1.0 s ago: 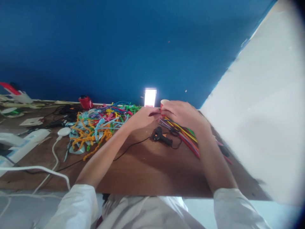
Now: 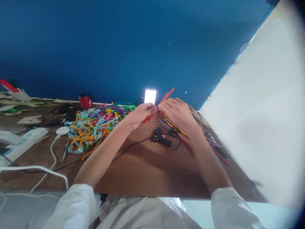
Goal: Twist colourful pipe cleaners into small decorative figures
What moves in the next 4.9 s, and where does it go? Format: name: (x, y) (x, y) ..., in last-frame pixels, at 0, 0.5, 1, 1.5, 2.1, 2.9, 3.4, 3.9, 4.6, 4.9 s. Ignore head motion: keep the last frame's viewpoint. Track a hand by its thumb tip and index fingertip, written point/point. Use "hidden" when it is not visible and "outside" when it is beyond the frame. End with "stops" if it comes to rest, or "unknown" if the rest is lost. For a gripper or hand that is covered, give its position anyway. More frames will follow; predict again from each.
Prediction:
orange pipe cleaner figure: (158, 107) (164, 114) (159, 112) (159, 119) (157, 115) (161, 114) (161, 112) (160, 106) (160, 102) (161, 108)
left hand: (161, 108)/(156, 113) (159, 113)/(160, 115) (161, 108)/(157, 122) (161, 123)/(159, 127) (158, 117)/(155, 122) (163, 117)/(154, 123) (160, 115)/(158, 118) (156, 106)/(154, 113) (160, 104)/(159, 110) (157, 108)/(159, 108)
right hand: (163, 108)/(161, 111) (162, 114)/(165, 116) (163, 110)/(161, 113) (163, 116)/(164, 120) (159, 112)/(162, 116) (165, 118)/(162, 120) (163, 114)/(168, 119) (162, 106)/(163, 110) (162, 105)/(164, 111) (160, 104)/(164, 110)

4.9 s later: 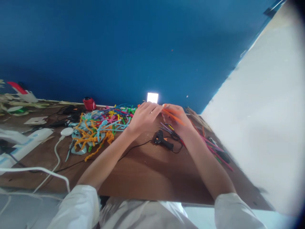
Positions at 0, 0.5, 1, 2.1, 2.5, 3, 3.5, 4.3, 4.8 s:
orange pipe cleaner figure: (164, 111) (161, 107) (162, 107) (160, 105) (158, 103) (161, 107) (159, 104) stops
left hand: (160, 112)/(161, 111) (164, 108)/(161, 113) (162, 110)/(162, 112) (162, 108)/(160, 111) (161, 106)/(158, 110) (163, 109)/(160, 113) (162, 105)/(158, 110) stops
right hand: (162, 108)/(167, 113) (167, 110)/(165, 105) (163, 107)/(167, 113) (163, 106)/(164, 111) (165, 108)/(161, 106) (164, 105)/(168, 115) (165, 107)/(161, 105) (163, 107)/(164, 111) (160, 107)/(161, 116)

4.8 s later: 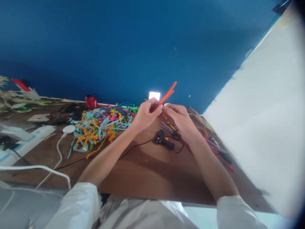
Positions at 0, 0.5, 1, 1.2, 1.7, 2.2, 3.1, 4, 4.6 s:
right hand: (163, 106)/(164, 116) (168, 110)/(161, 105) (166, 104)/(166, 113) (166, 104)/(167, 110) (167, 106)/(162, 106) (167, 106)/(163, 109) (167, 110)/(160, 105) (166, 110)/(164, 111) (166, 105)/(168, 108)

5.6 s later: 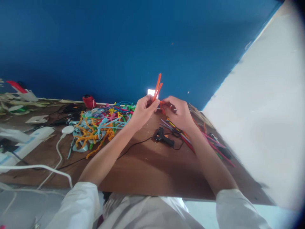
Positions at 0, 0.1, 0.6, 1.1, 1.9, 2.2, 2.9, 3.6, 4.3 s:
right hand: (163, 106)/(161, 107) (164, 106)/(160, 103) (163, 101)/(167, 109) (164, 104)/(162, 101) (166, 106)/(164, 109) (165, 103)/(166, 110) (163, 103)/(162, 107) (168, 103)/(164, 100) (164, 104)/(163, 106)

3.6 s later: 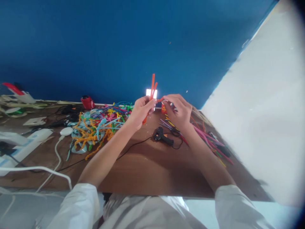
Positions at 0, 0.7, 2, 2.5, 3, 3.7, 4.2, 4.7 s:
orange pipe cleaner figure: (152, 99) (154, 99) (154, 102) (153, 102) (154, 101) (152, 100) (153, 102) (158, 106)
left hand: (159, 99)/(154, 105) (160, 100)/(155, 105) (158, 104)/(154, 109) (158, 103)/(154, 108) (160, 103)/(155, 107) (156, 101)/(153, 106) (158, 104)/(153, 109) (157, 109)/(154, 112)
right hand: (166, 103)/(162, 100) (162, 103)/(161, 106) (162, 109)/(158, 106) (163, 108)/(157, 104) (161, 103)/(163, 111) (166, 105)/(159, 103) (165, 106)/(162, 108) (163, 110)/(166, 112)

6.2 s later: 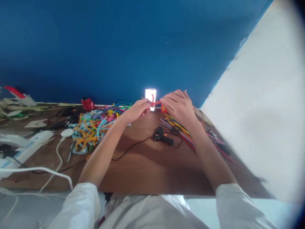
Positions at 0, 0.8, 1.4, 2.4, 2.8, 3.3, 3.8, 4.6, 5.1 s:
left hand: (152, 105)/(150, 110) (153, 105)/(154, 107) (155, 100)/(156, 102) (153, 103)/(150, 111) (154, 106)/(150, 112) (151, 99)/(150, 105) (155, 103)/(152, 107) (153, 101)/(153, 104) (156, 102)/(153, 107)
right hand: (164, 103)/(160, 104) (157, 106)/(158, 107) (160, 101)/(161, 101) (160, 106)/(157, 104) (156, 110)/(159, 114) (157, 102)/(155, 106) (159, 107)/(157, 108) (164, 99)/(168, 97) (159, 104)/(156, 103)

